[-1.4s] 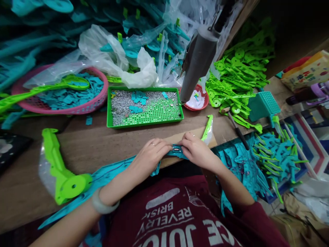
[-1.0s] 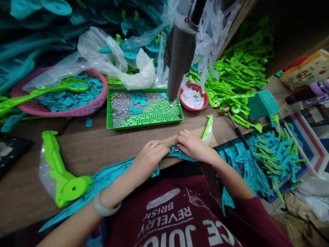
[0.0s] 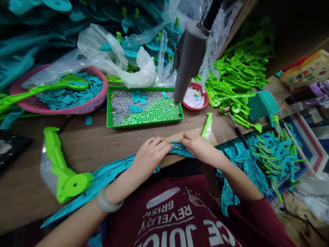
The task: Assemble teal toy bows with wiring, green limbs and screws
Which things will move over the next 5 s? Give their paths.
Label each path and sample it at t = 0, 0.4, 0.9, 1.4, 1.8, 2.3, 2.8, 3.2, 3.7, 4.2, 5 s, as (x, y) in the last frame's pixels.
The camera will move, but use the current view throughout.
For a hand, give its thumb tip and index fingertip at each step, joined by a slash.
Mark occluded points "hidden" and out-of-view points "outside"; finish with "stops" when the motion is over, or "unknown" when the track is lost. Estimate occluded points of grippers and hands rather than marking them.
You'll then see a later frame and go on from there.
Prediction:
teal wired bow half with green limbs: (129, 166) (131, 160) (132, 159) (132, 160) (133, 159) stops
left hand: (166, 149)/(171, 150) (177, 154)/(180, 143) (174, 150)/(178, 143) (178, 151)/(178, 145) (179, 149)/(179, 146) stops
right hand: (184, 145)/(181, 146) (187, 149)/(184, 148) (185, 147)/(184, 150) (186, 148)/(184, 149) (184, 148)/(183, 148) (184, 146)/(185, 150) (185, 148)/(182, 149) (187, 157)/(182, 151) (181, 156)/(181, 149) (182, 156)/(180, 148) (188, 159)/(188, 153)

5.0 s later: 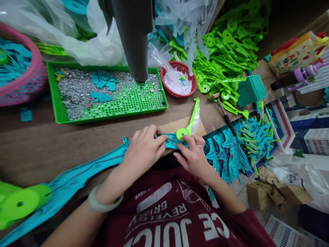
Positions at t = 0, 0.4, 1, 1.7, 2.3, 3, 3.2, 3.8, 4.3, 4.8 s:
left hand: (164, 141)/(166, 139) (167, 142)/(166, 139) (166, 143)/(165, 140) (165, 142)/(166, 139) (164, 142)/(164, 139) (135, 159)/(141, 148) (160, 167)/(168, 160) (169, 150)/(173, 147) (167, 151)/(170, 147) (168, 153)/(169, 149)
right hand: (176, 153)/(175, 146) (183, 146)/(180, 146) (177, 147)/(177, 146) (167, 166)/(165, 149) (171, 160)/(169, 150) (177, 158)/(175, 149) (180, 159)/(176, 150) (197, 130)/(192, 128) (182, 149)/(179, 145) (168, 144)/(170, 145)

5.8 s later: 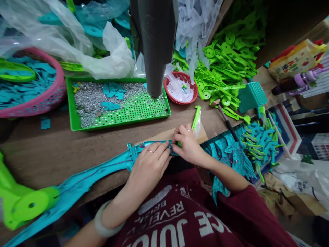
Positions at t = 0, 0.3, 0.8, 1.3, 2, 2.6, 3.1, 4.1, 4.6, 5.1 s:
left hand: (170, 156)/(171, 151) (169, 154)/(171, 149) (172, 153)/(170, 150) (169, 152)/(169, 149) (169, 152)/(170, 148) (166, 157)/(168, 154) (165, 156)/(168, 154) (163, 159)/(169, 151) stops
right hand: (172, 144)/(173, 147) (172, 144)/(173, 147) (174, 148)/(170, 149) (174, 153)/(169, 148) (173, 150)/(175, 150) (170, 148)/(168, 150) (173, 143)/(172, 144) (172, 144)/(173, 149) (174, 147)/(172, 148) (173, 145)/(171, 147)

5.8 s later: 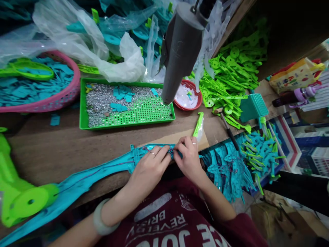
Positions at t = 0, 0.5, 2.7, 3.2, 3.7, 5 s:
teal wired bow half with green limbs: (116, 165) (116, 165) hidden (117, 163) (123, 177) (123, 177)
right hand: (176, 149)/(174, 152) (176, 149)/(173, 151) outside unknown

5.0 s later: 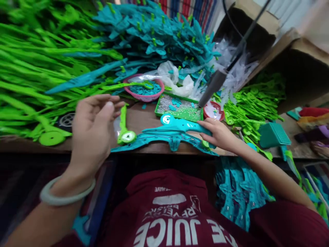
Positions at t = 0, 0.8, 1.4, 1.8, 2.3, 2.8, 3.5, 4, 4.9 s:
teal bow cover half: (191, 127) (161, 133) (164, 133) (153, 129) (150, 131) (163, 137) (156, 140) (159, 139) (183, 133)
left hand: (123, 106)/(119, 103) (59, 149)/(44, 146) (81, 144)/(76, 137) (113, 164)/(127, 155) (116, 154)/(114, 148) (80, 160)/(75, 152) (168, 160)/(175, 155) (184, 153)/(189, 140) (179, 149)/(196, 138)
right hand: (197, 136)/(193, 125) (162, 136)/(159, 130) (163, 135)/(159, 129) (172, 131)/(152, 120) (167, 136)/(156, 127) (165, 140)/(162, 134) (164, 142)/(165, 134) (211, 151)/(206, 134) (216, 148)/(213, 145)

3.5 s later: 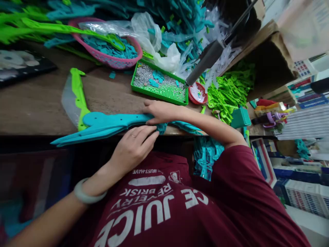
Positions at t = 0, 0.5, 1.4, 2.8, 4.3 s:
teal wired bow half with green limbs: (135, 126) (135, 126) (135, 126) (135, 126) (144, 117)
teal bow cover half: (136, 119) (140, 119) (170, 112) (167, 113) (172, 120)
left hand: (153, 141)/(160, 135) (170, 134)/(176, 121) (163, 131)/(182, 119) (186, 131)/(191, 119) (186, 132)/(194, 122)
right hand: (146, 122)/(146, 114) (195, 132)/(191, 116) (199, 129)/(196, 127) (199, 129)/(197, 126) (186, 137)/(188, 133)

